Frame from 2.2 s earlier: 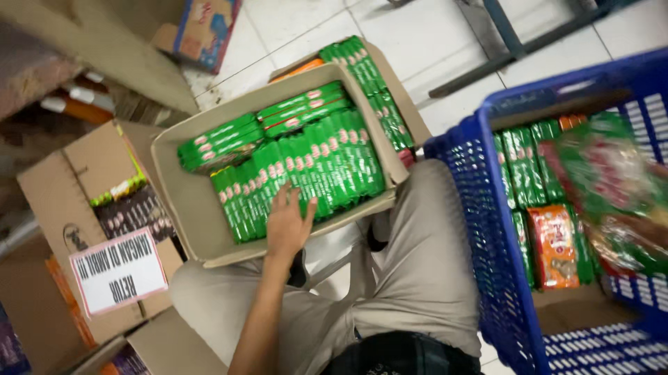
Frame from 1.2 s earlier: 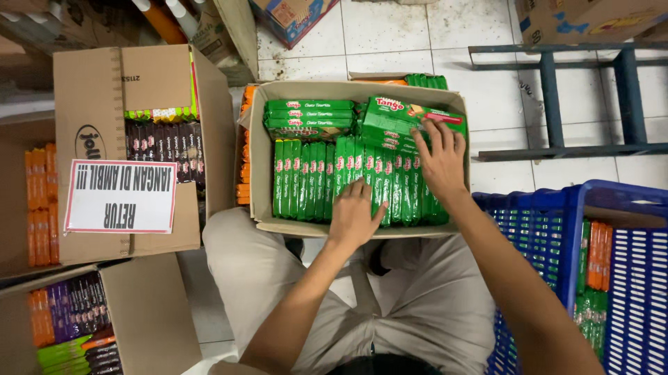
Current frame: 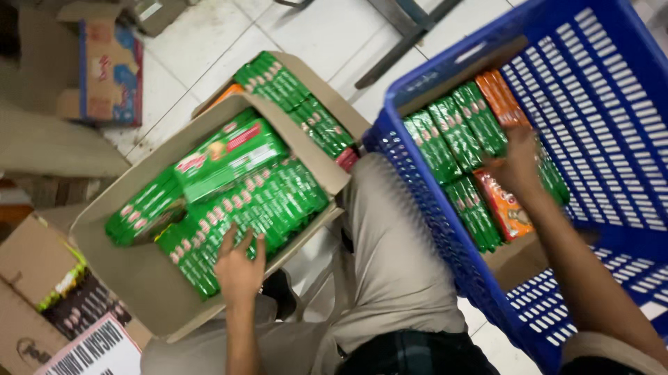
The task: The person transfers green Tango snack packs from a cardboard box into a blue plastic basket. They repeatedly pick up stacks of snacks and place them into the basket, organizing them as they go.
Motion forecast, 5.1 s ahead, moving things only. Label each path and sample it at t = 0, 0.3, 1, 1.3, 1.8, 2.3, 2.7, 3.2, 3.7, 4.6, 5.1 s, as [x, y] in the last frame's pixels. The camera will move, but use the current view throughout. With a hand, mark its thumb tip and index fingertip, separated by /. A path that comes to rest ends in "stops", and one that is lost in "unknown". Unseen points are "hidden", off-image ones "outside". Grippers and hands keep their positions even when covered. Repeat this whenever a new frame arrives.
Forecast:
stack of green Tango wafer packs: [415, 156] [415, 156] [403, 148] [403, 151] [416, 166] [474, 144] [469, 115] [242, 214] [243, 217] [252, 216] [252, 216]
stack of green Tango wafer packs: [467, 219] [467, 219] [467, 219] [467, 219] [467, 219] [467, 219] hidden hidden hidden [470, 254] [468, 263]
left hand: [261, 243]/[253, 235] [259, 243]/[251, 235] [257, 243]/[249, 235] [254, 245]/[249, 236] [255, 246]/[249, 237] [254, 245]/[248, 240] [242, 250]/[240, 237] [216, 253]/[207, 239] [224, 252]/[207, 242] [280, 232]/[279, 216] [285, 234]/[279, 214]
right hand: [486, 155]/[502, 129] [420, 170]/[437, 138] [393, 150]/[386, 131] [381, 151]/[382, 135] [396, 167]/[403, 152] [481, 145]/[497, 121] [552, 121]/[610, 91] [276, 210]/[295, 186] [267, 218]/[283, 195] [444, 228]/[433, 221] [428, 225]/[421, 218]

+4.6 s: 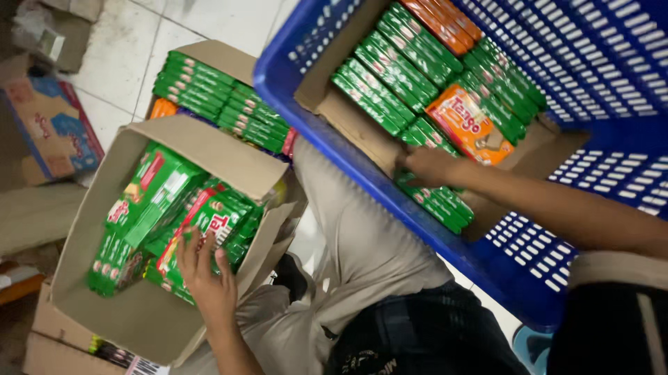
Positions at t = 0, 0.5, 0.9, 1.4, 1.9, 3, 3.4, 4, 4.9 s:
stack of green Tango wafer packs: [438, 204] [445, 209] [452, 200] [478, 138] hidden [115, 288] [74, 360] outside [122, 342]
left hand: [219, 256]/[214, 239] [223, 256]/[215, 237] [199, 297]/[184, 274] [166, 306]/[159, 292] [104, 301]/[103, 283] [114, 283]/[120, 268] [63, 360]/[80, 344] outside/[110, 352] [149, 321]/[180, 301]
right hand: [408, 183]/[396, 179] [397, 181]/[389, 175] [406, 180]/[398, 171] [488, 161]/[461, 104] unknown

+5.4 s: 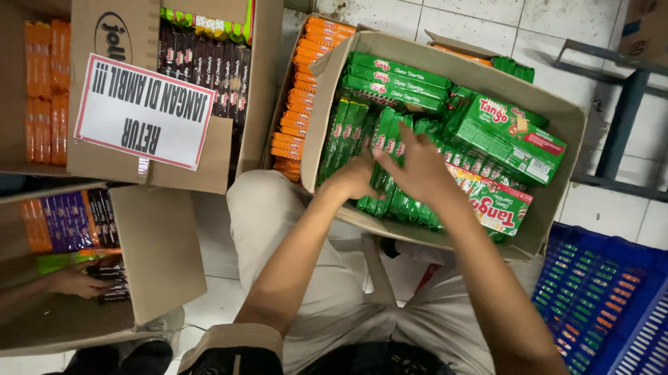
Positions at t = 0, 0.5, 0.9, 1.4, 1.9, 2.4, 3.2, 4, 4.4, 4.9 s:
stack of green Tango wafer packs: [484, 200] [470, 196] [464, 194] [531, 164] [431, 170] [406, 140] [405, 162] [432, 147] [374, 146] [353, 147]
stack of green Tango wafer packs: [386, 158] [394, 163] [396, 166] [388, 183] stops
left hand: [388, 207]/[366, 161] [385, 208]/[365, 152] [392, 180]/[366, 165] [374, 131]/[386, 115] [393, 165]/[404, 139] [425, 181]/[414, 126] [282, 110]/[353, 133] [371, 187]/[392, 156] [300, 103]/[310, 104] [339, 123]/[325, 121]
right hand: [381, 155]/[405, 130] [465, 238]/[490, 183] [464, 232]/[488, 178] [523, 204]/[525, 182] [423, 210]/[436, 178] [394, 198]/[443, 139] [467, 200]/[473, 172] [465, 162]/[482, 127] [365, 163]/[409, 129] [335, 151]/[370, 106]

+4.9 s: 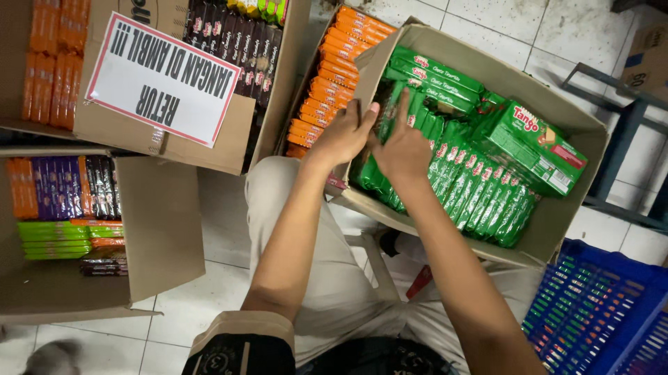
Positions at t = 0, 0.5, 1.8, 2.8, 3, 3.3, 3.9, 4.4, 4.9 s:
stack of green Tango wafer packs: [533, 147] [533, 147] [533, 147] [533, 147] [533, 147] [533, 147] [535, 142] [506, 135] [465, 145]
stack of green Tango wafer packs: [390, 141] [381, 137] [385, 123] [379, 136] stops
stack of green Tango wafer packs: [420, 151] [420, 151] [420, 151] [424, 147] [421, 150] [416, 147] [405, 148] stops
left hand: [380, 115]/[359, 112] [381, 120]/[362, 106] [380, 172]/[385, 132] [426, 193]/[439, 156] [433, 194]/[429, 170] [429, 194]/[423, 180] [428, 199]/[450, 172] [453, 186]/[447, 150] [455, 166]/[442, 99]
right hand: [370, 143]/[411, 101] [399, 175]/[428, 146] [419, 202]/[433, 174] [420, 216]/[454, 168] [431, 212]/[460, 169] [444, 208]/[466, 157] [517, 176]/[545, 148] [499, 179]/[533, 121] [488, 179]/[489, 143]

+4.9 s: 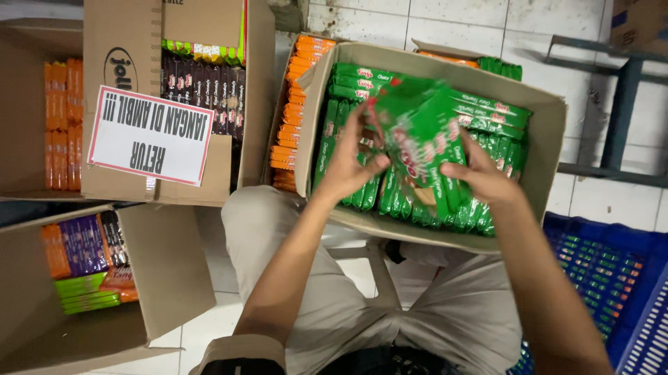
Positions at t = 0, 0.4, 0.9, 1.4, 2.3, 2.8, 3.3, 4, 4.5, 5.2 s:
stack of green Tango wafer packs: [420, 144] [419, 143] [407, 110] [408, 81] [393, 80] stops
left hand: [391, 167]/[374, 107] [415, 184]/[399, 127] [406, 151]/[385, 116] [375, 112]/[343, 67] [422, 195]/[435, 153] [452, 195]/[448, 151] [446, 175]/[438, 158] [375, 177]/[343, 138] [376, 181]/[351, 142] [400, 197]/[392, 161]
right hand: [447, 172]/[447, 137] [451, 155]/[417, 157] [437, 166]/[461, 126] [447, 115]/[461, 57] [455, 207]/[500, 177] [469, 200]/[522, 184] [482, 191]/[525, 175] [464, 201]/[517, 180] [640, 292]/[659, 258] [607, 345]/[632, 346]

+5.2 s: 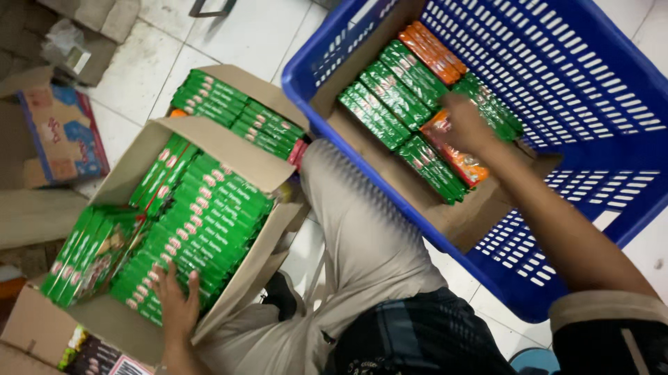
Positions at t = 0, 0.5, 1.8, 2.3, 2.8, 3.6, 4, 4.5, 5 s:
stack of green Tango wafer packs: [374, 115] [366, 111] hidden [176, 260] [154, 274] [162, 279] stops
left hand: [195, 281]/[171, 268] [194, 280]/[175, 270] [190, 275]/[168, 268] [155, 314]/[142, 298] [147, 310]/[150, 309] [168, 288]/[148, 279] [190, 275]/[171, 271] [189, 274]/[172, 270] [187, 279]/[168, 271]
right hand: [423, 133]/[435, 109] [389, 143]/[387, 120] [17, 200]/[82, 242] [182, 240]/[185, 214] [144, 264]/[146, 241] [420, 74]/[419, 58] [396, 138]/[416, 99] [404, 110]/[413, 92] [417, 106]/[419, 82]

